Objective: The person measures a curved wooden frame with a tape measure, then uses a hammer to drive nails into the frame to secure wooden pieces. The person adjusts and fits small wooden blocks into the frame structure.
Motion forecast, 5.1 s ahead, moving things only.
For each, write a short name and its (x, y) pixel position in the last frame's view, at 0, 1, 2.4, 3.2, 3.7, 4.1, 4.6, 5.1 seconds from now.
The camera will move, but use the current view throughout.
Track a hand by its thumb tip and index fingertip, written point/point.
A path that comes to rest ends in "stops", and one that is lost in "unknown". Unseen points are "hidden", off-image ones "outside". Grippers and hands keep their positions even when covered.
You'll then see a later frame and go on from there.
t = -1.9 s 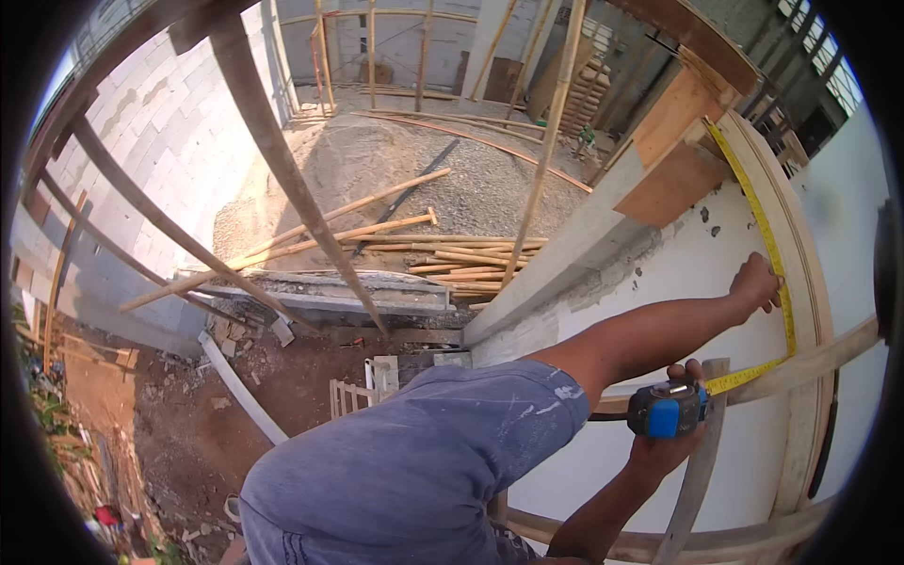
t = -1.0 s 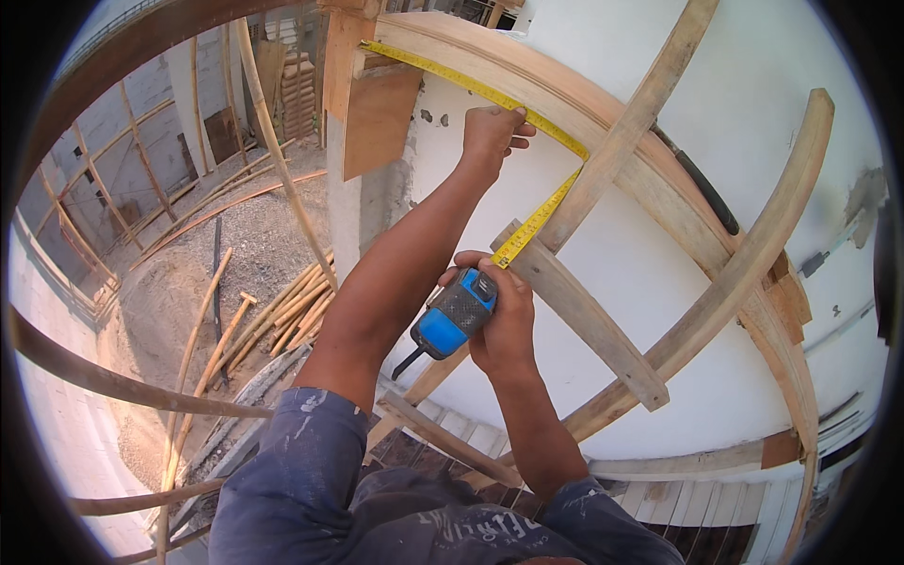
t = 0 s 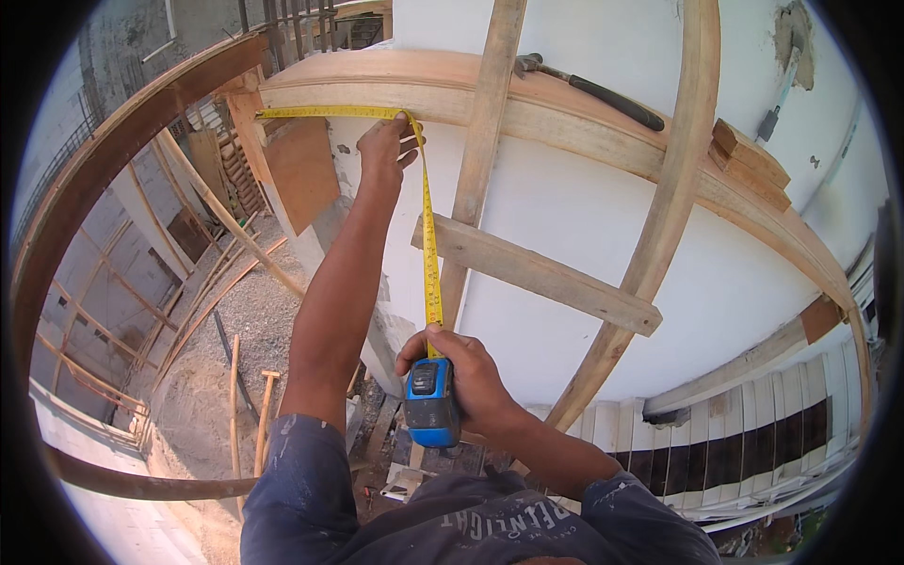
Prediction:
blue and black tape measure: (431, 400) (557, 510) (301, 385) (608, 463) (695, 452) (703, 334) (598, 236) (649, 269)
left hand: (402, 115)/(409, 121) (400, 113)/(405, 119) (394, 111)/(396, 113) (520, 239)/(525, 243) (364, 158)/(374, 161) (437, 157)/(456, 173) (348, 112)/(360, 110) (329, 109)/(343, 105)
right hand: (433, 323)/(406, 355) (545, 472)/(527, 484) (279, 366)/(278, 374) (599, 433)/(597, 431) (704, 415)/(698, 433) (679, 283)/(686, 296) (561, 187)/(571, 197) (616, 212)/(626, 229)

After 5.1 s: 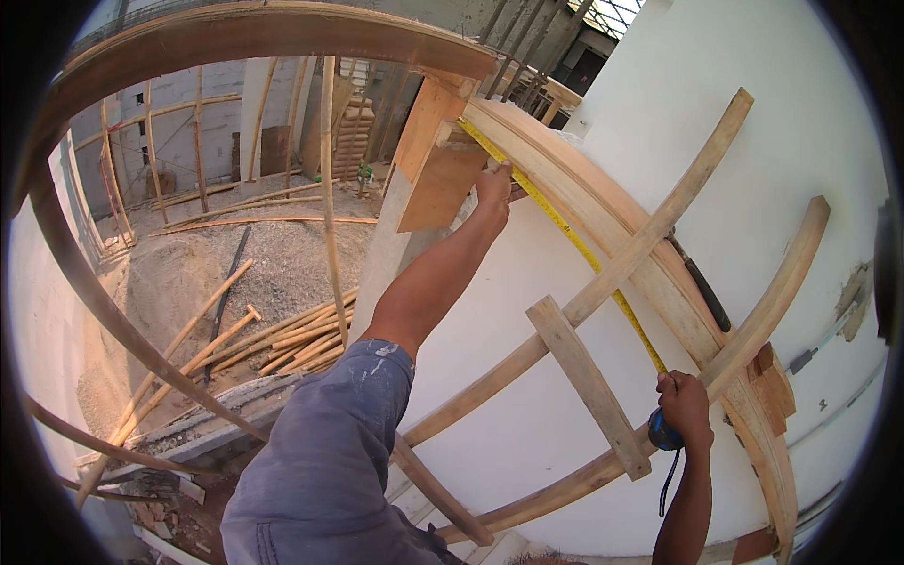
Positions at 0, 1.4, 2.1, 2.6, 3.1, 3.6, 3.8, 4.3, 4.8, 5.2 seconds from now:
blue and black tape measure: (664, 428) (660, 384) (658, 376) (656, 369) (661, 372) stops
left hand: (506, 160)/(515, 164) (580, 234)/(581, 248) (602, 346)/(595, 342) (598, 341)/(588, 339) (601, 347)/(587, 348) (602, 348)/(588, 351) (602, 349)/(588, 351) (596, 344)/(583, 348) (586, 344)/(582, 346) (593, 347)/(588, 348)
right hand: (663, 375)/(661, 392) (677, 339)/(682, 352) (674, 332)/(676, 350) (676, 329)/(675, 343) (679, 330)/(681, 341) (684, 330)/(690, 342) stops

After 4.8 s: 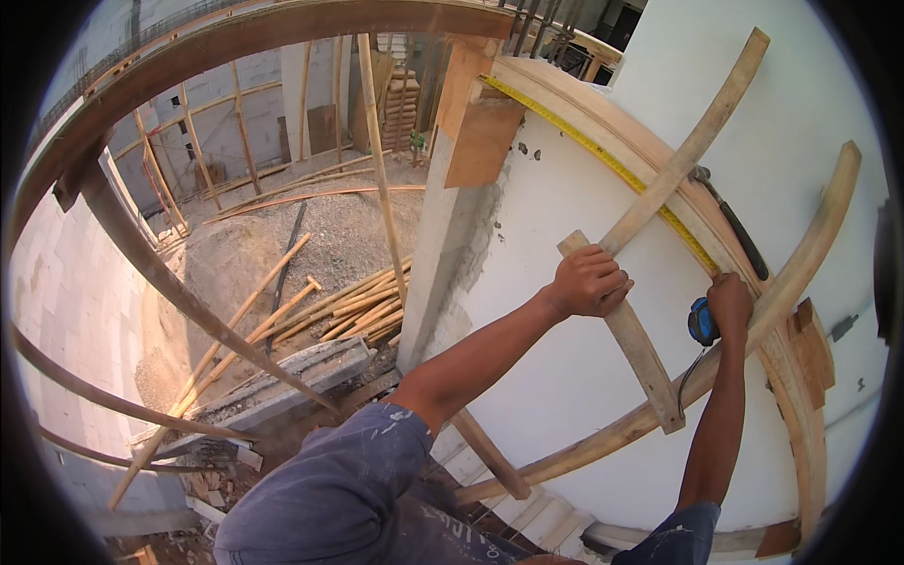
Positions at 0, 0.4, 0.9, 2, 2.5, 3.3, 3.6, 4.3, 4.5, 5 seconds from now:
left hand: (621, 283)/(616, 284) (628, 286)/(622, 287) (639, 292)/(627, 295) (636, 298)/(626, 300) (629, 299)/(620, 299) (619, 292)/(618, 291) (623, 289)/(619, 289) (677, 257)/(671, 267) (664, 236)/(661, 242) (662, 222)/(654, 224)

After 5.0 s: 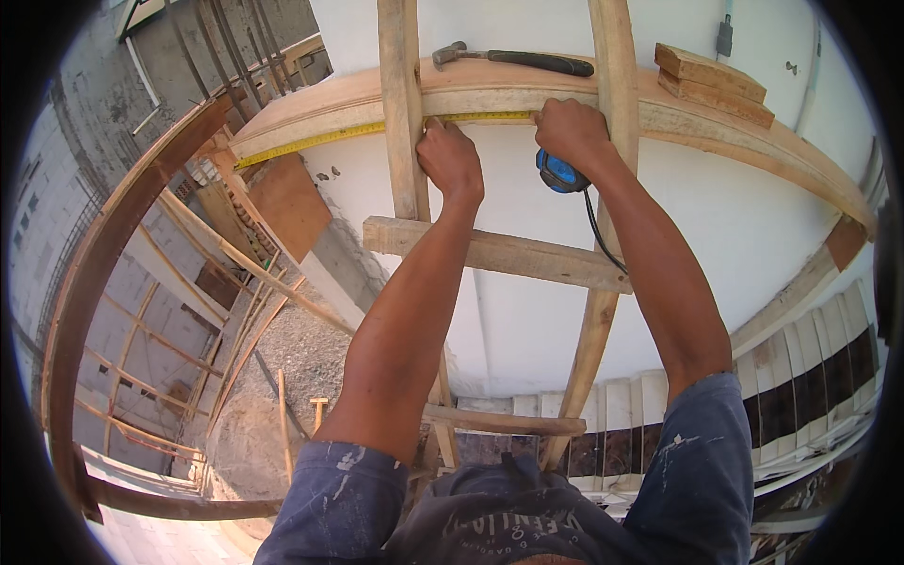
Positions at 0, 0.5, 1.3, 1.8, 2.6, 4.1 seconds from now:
blue and black tape measure: (561, 168) (557, 169) (556, 170) (557, 172) (566, 172) (536, 184)
left hand: (450, 126)/(448, 134) (448, 126)/(444, 133) (445, 126)/(442, 130) (460, 148)/(456, 149) (471, 133)/(473, 135) (394, 117)/(393, 118)
right hand: (539, 121)/(553, 128) (536, 122)/(549, 129) (532, 122)/(548, 131) (532, 121)/(549, 130) (541, 119)/(560, 128) (501, 126)/(528, 139)

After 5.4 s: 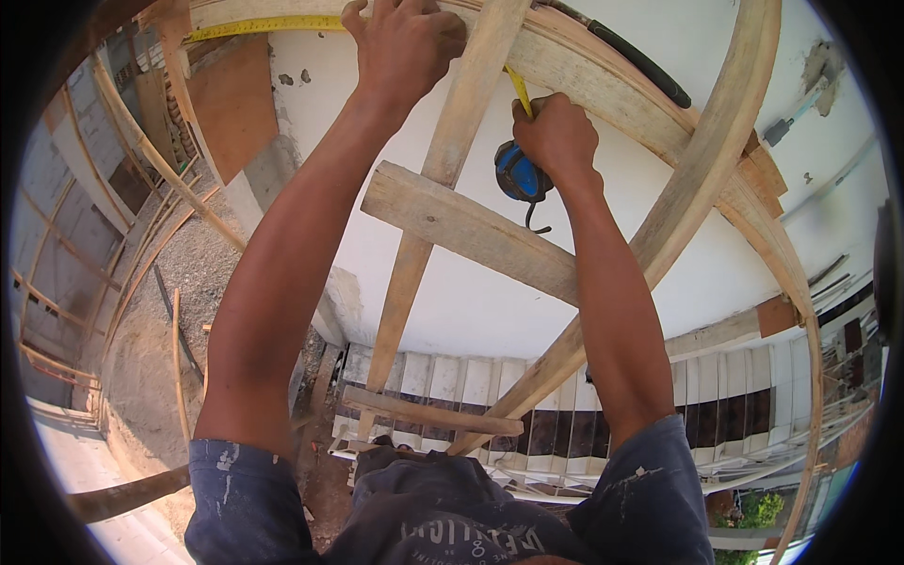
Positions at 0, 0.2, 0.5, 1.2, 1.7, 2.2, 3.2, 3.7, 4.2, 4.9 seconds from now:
blue and black tape measure: (523, 171) (524, 184) (541, 190) (539, 214) (531, 216) (575, 154) (610, 162) (615, 159) (615, 162) (622, 137)
left hand: (441, 38)/(448, 21) (440, 38)/(446, 23) (423, 77)/(428, 58) (387, 127)/(382, 117) (412, 102)/(426, 81) (593, 148)/(567, 128) (563, 123)/(583, 132) (569, 124)/(588, 135) (574, 126)/(591, 136) (588, 101)/(605, 108)
right hand: (513, 111)/(530, 125) (496, 123)/(519, 134) (506, 116)/(516, 137) (476, 183)/(504, 173) (489, 165)/(504, 159) (562, 102)/(569, 107) (553, 87)/(554, 80) (555, 88)/(555, 85) (554, 85)/(556, 82) (577, 48)/(572, 43)

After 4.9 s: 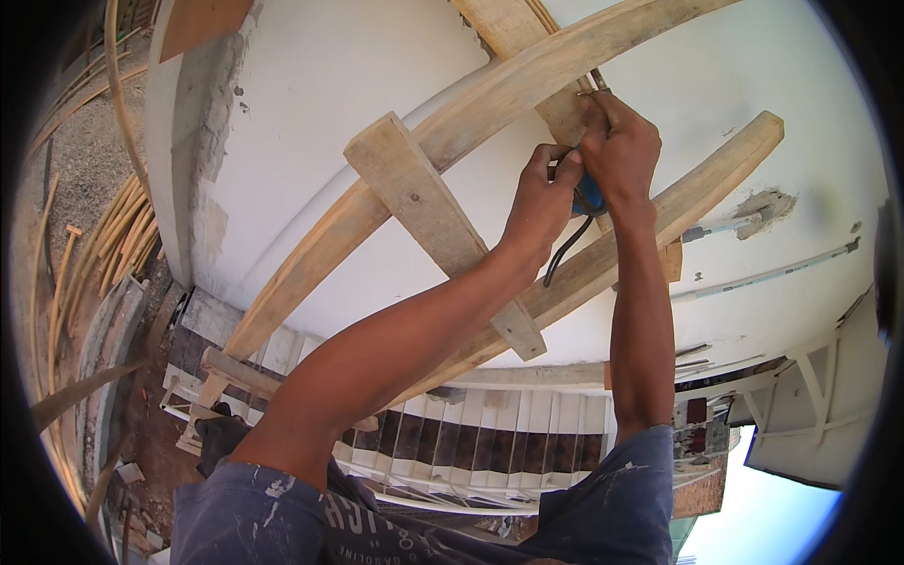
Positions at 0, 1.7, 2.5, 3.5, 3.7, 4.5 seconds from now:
blue and black tape measure: (585, 192) (545, 209) (571, 198) (574, 190) (578, 212) (494, 187)
left hand: (575, 151)/(579, 161) (539, 175)/(539, 176) (558, 163)/(564, 166) (572, 160)/(573, 157) (594, 211)/(580, 178) (428, 61)/(430, 61)
right hand: (591, 105)/(587, 97) (541, 123)/(540, 122) (581, 116)/(578, 110) (592, 111)/(589, 101) (600, 152)/(590, 139) (491, 131)/(482, 136)

